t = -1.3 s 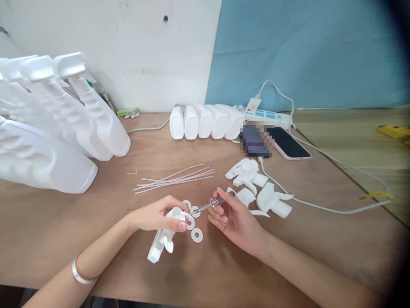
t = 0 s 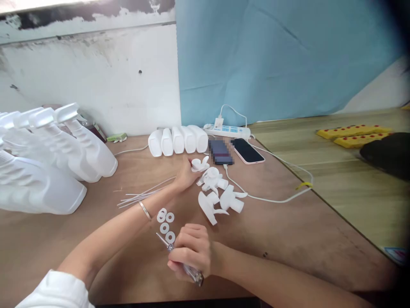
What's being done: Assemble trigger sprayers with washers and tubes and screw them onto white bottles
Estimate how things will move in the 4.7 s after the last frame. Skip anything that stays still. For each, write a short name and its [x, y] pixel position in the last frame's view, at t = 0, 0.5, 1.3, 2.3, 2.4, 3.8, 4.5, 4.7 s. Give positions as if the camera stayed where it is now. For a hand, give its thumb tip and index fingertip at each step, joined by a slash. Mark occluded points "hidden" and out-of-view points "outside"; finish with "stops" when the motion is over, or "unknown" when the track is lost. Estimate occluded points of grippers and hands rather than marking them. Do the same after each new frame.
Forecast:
clear-handled screwdriver: [179, 258] [180, 264] [185, 199] [183, 196] [182, 196] [181, 197] [168, 202] [174, 199]
bunch of thin white tubes: [147, 193] [147, 193] [148, 193] [138, 199] stops
left hand: [200, 174]/[193, 164] [188, 176]/[188, 164] [152, 194]/[156, 196] [150, 202]/[154, 202] [151, 202]/[155, 202] [148, 196]/[151, 193] [101, 160]/[83, 150] [107, 161]/[94, 156]
right hand: [170, 265]/[172, 263] [171, 268]/[173, 265] [174, 217]/[170, 207] [172, 215]/[173, 195] [172, 215]/[172, 195] [169, 217]/[167, 200] [180, 214]/[166, 215] [185, 211]/[171, 206]

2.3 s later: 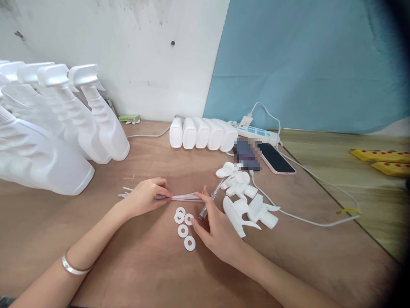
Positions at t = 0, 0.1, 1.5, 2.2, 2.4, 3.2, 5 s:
clear-handled screwdriver: [211, 199] [210, 199] [213, 201] [194, 204] [201, 201] [210, 198] [217, 200]
bunch of thin white tubes: [165, 197] [166, 196] [157, 190] stops
white plastic bottle: [110, 130] [110, 130] [110, 130] [111, 127] [110, 127] [136, 139] [168, 235]
white trigger sprayer: [84, 76] [84, 76] [84, 76] [84, 74] [85, 76] [134, 90] [297, 286]
left hand: [169, 198]/[173, 199] [170, 198]/[174, 199] [167, 191]/[170, 188] [118, 140]/[98, 124] [123, 143]/[108, 134] [141, 156]/[126, 139] [130, 219]/[136, 175]
right hand: [196, 218]/[197, 195] [196, 219]/[196, 196] [194, 222]/[193, 201] [207, 220]/[190, 218] [212, 217]/[195, 209] [208, 211]/[209, 189] unknown

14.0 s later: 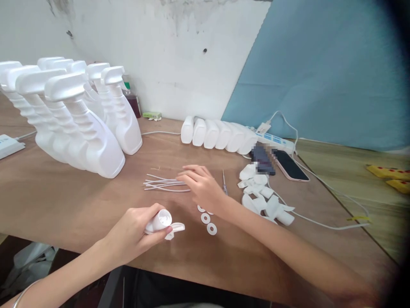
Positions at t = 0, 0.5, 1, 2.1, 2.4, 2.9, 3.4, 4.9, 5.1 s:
clear-handled screwdriver: [224, 184] [227, 195] [260, 228] [266, 213] [269, 204] [270, 201] [268, 194] [256, 195] [252, 196]
white trigger sprayer: [163, 223] [217, 181] [222, 186] [224, 194] [224, 195] [225, 194] [224, 196] stops
white ring washer: [164, 218] [213, 181] [215, 185] [218, 196] [219, 197] [219, 196] [217, 198] stops
left hand: [169, 224]/[163, 221] [222, 188]/[217, 180] [228, 192]/[228, 184] [224, 198]/[233, 191] [224, 199]/[233, 192] [225, 199]/[233, 193] stops
right hand: [192, 182]/[180, 182] [237, 200]/[228, 195] [256, 225]/[267, 234] [257, 211]/[269, 205] [265, 205]/[275, 201] [270, 200]/[280, 198] [274, 189]/[279, 190] [266, 188]/[266, 190] [261, 190]/[260, 191]

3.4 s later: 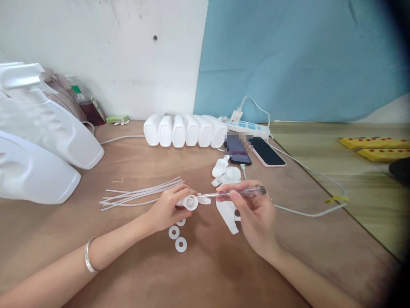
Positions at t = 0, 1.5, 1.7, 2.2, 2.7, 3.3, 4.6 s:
clear-handled screwdriver: [234, 193] [224, 195] [219, 197] [206, 214] [191, 255] [206, 274] [208, 251]
white trigger sprayer: [192, 202] [189, 204] [189, 204] [188, 197] [187, 180] [224, 168] [219, 178]
white ring washer: [191, 203] [189, 203] [188, 204] [173, 228] stops
left hand: [189, 207]/[199, 199] [193, 207]/[199, 202] [191, 207]/[199, 201] [193, 203]/[197, 197] [192, 184]/[192, 183] [224, 174]/[222, 169] [143, 131]/[141, 110]
right hand: [233, 190]/[238, 190] [227, 189]/[229, 189] [222, 191]/[224, 192] [211, 212]/[214, 211] [203, 286]/[208, 294] [214, 302]/[214, 307] outside/[210, 281]

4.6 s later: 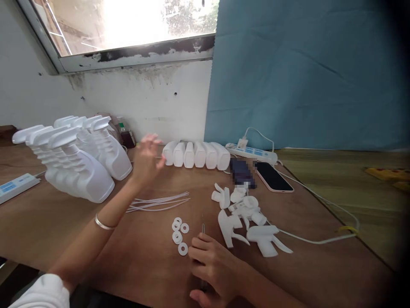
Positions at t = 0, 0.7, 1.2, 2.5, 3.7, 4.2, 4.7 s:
clear-handled screwdriver: [203, 252] [195, 233] [193, 253] stops
white plastic bottle: [115, 157] [120, 159] [170, 162] [165, 151] [193, 156] [208, 149] [235, 131]
white trigger sprayer with tube: [101, 124] [108, 124] [83, 105] [81, 97] [120, 160] [126, 189] [128, 201]
left hand: [162, 155]/[163, 142] [115, 127]/[107, 119] unknown
right hand: [192, 297]/[202, 278] [192, 257]/[194, 266] [182, 211]/[190, 184] [190, 155]/[197, 141] [198, 161]/[185, 160] [211, 157]/[221, 168] [242, 133]/[248, 141]

